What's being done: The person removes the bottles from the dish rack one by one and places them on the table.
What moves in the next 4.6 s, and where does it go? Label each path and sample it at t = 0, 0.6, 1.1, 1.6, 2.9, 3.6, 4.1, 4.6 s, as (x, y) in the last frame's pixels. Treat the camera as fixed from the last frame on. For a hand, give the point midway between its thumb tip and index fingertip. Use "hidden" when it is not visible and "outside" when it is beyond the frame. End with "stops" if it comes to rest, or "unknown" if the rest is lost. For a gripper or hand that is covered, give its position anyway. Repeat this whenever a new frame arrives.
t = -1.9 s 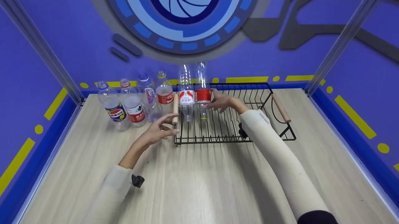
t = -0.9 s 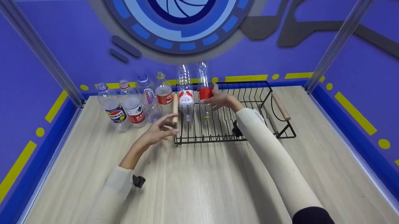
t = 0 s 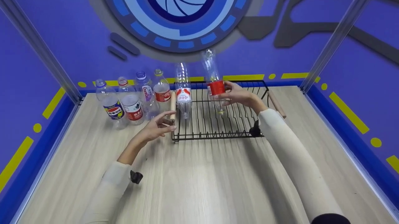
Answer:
clear bottle with red label and yellow neck ring: (215, 82) (218, 83) (215, 98) (215, 107) (211, 123) (208, 127) (189, 110) (158, 82)
left hand: (177, 122) (177, 122) (177, 122) (177, 122) (193, 124) (194, 129) (174, 118) (152, 103)
right hand: (218, 94) (226, 94) (230, 102) (231, 109) (227, 122) (236, 116) (262, 104) (274, 103)

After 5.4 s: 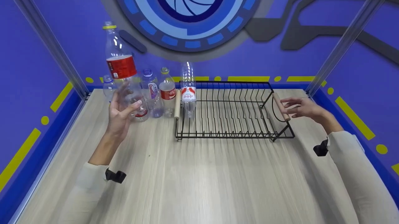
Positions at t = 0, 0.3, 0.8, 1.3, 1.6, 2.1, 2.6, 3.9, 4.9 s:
clear bottle with red label and yellow neck ring: (125, 75) (119, 78) (106, 85) (81, 88) (79, 92) (87, 102) (98, 111) (104, 114) (100, 114)
left hand: (136, 95) (132, 97) (119, 99) (98, 100) (95, 104) (100, 113) (107, 119) (113, 126) (111, 125)

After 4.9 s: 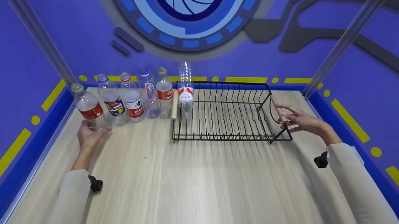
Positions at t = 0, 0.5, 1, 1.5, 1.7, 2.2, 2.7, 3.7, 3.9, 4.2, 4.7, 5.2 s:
left hand: (105, 126) (106, 122) (105, 121) (100, 125) (104, 125) (138, 126) (175, 124) (179, 124) stops
right hand: (281, 112) (282, 112) (282, 112) (282, 112) (282, 112) (282, 112) (282, 112) (280, 108) (271, 103) (249, 101) (217, 107) (199, 98)

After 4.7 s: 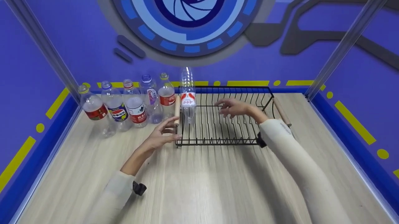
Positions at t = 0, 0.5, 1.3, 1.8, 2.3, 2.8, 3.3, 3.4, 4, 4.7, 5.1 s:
clear water bottle with white and red label: (188, 95) (188, 95) (189, 95) (190, 96) (202, 91) (217, 94) (223, 99) (222, 102) (220, 113) (220, 122) (220, 124)
right hand: (219, 111) (201, 103) (194, 101) (199, 102) (211, 100) (225, 105) (235, 111) (236, 113) (235, 115) (237, 119) (236, 121)

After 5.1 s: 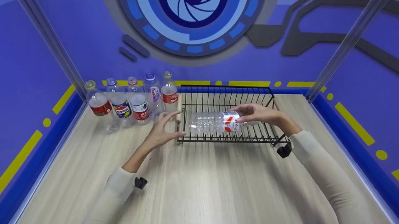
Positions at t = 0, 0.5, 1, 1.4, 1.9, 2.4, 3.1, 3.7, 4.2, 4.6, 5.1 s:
clear water bottle with white and red label: (221, 122) (214, 127) (212, 131) (212, 126) (189, 103) (171, 92) (160, 94) (156, 100) (147, 104) (131, 111) (118, 117)
left hand: (186, 124) (200, 132) (203, 135) (200, 131) (179, 115) (164, 110) (159, 111) (159, 114) (152, 117) (140, 119) (129, 126)
right hand: (236, 119) (231, 123) (229, 126) (237, 115) (267, 104) (281, 104) (282, 112) stops

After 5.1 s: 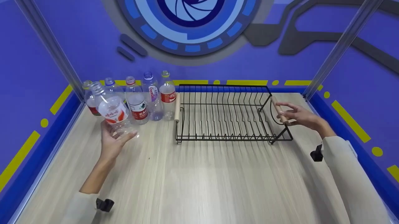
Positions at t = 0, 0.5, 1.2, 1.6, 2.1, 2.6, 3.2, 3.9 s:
clear water bottle with white and red label: (116, 116) (97, 121) (80, 125) (78, 124) (79, 120) (81, 120) stops
left hand: (127, 125) (107, 128) (90, 132) (86, 130) (86, 127) (87, 126) stops

